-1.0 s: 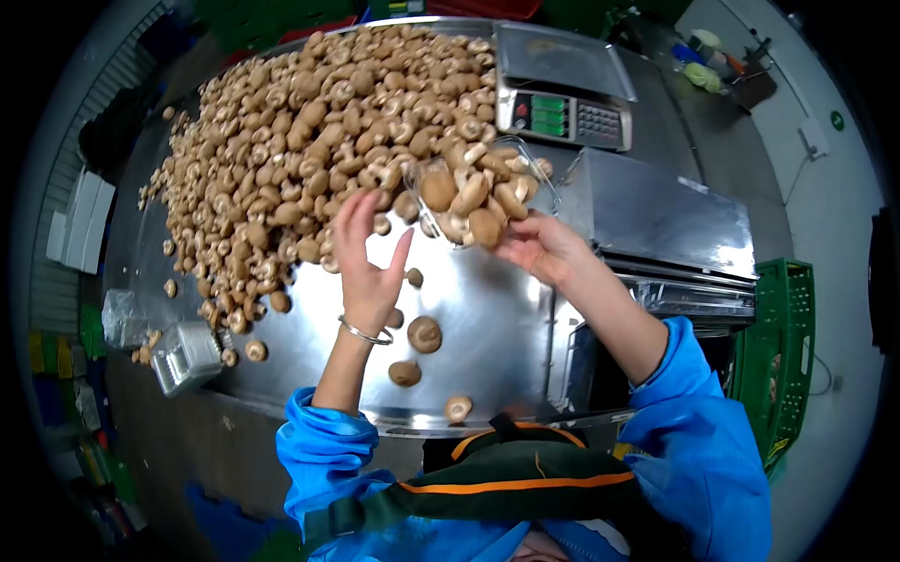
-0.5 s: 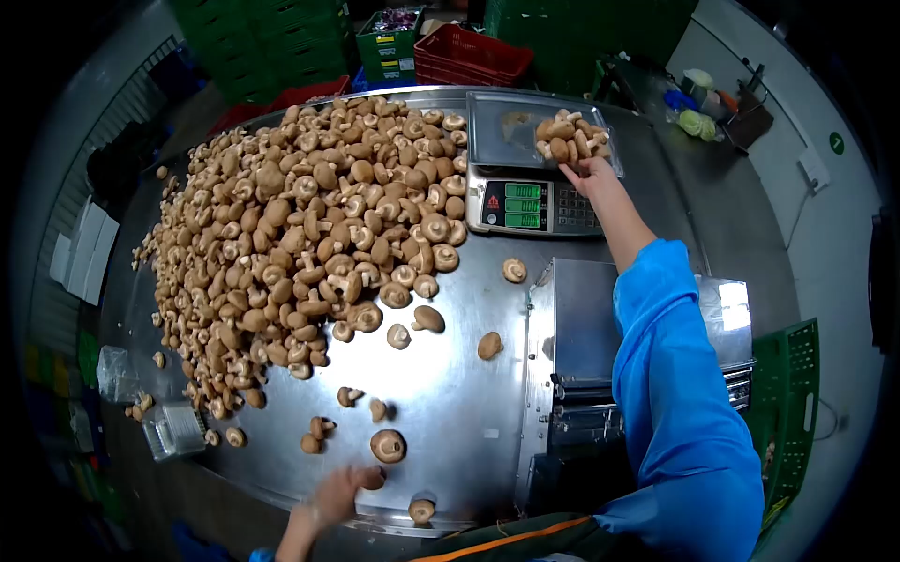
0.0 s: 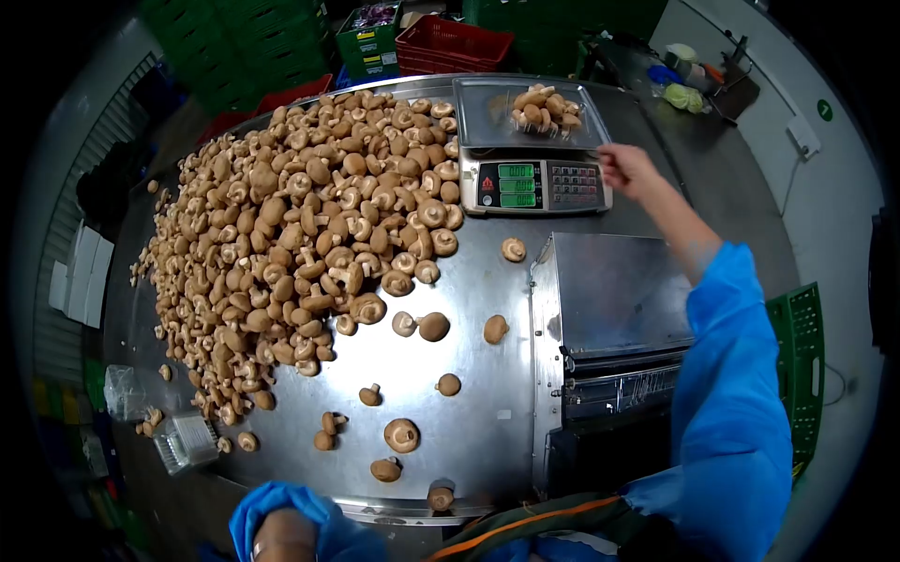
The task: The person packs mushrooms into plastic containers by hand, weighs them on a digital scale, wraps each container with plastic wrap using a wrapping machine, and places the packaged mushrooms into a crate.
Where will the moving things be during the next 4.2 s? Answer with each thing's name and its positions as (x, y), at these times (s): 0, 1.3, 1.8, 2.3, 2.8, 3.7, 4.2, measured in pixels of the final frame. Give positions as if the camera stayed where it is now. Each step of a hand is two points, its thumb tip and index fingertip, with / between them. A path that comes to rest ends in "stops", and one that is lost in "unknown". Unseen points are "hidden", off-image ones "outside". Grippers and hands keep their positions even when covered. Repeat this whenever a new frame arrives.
clear plastic container of mushrooms: (546, 111) (546, 111) (546, 112) (642, 216) (666, 287) (666, 287) (692, 340)
sheet of clear plastic wrap: (626, 385) (626, 385) (626, 385) (626, 385) (680, 383) (721, 297) (722, 350)
left hand: outside (405, 296)/(414, 279) (355, 374)/(354, 369) (584, 360)/(586, 334) (619, 408)/(605, 399) (684, 208)/(687, 216) (728, 323)/(706, 314)
right hand: (612, 139)/(616, 151) (532, 184)/(519, 148) (581, 130)/(581, 134) (702, 250)/(701, 241) (741, 356)/(745, 357) (744, 224)/(733, 227) (759, 309)/(728, 313)

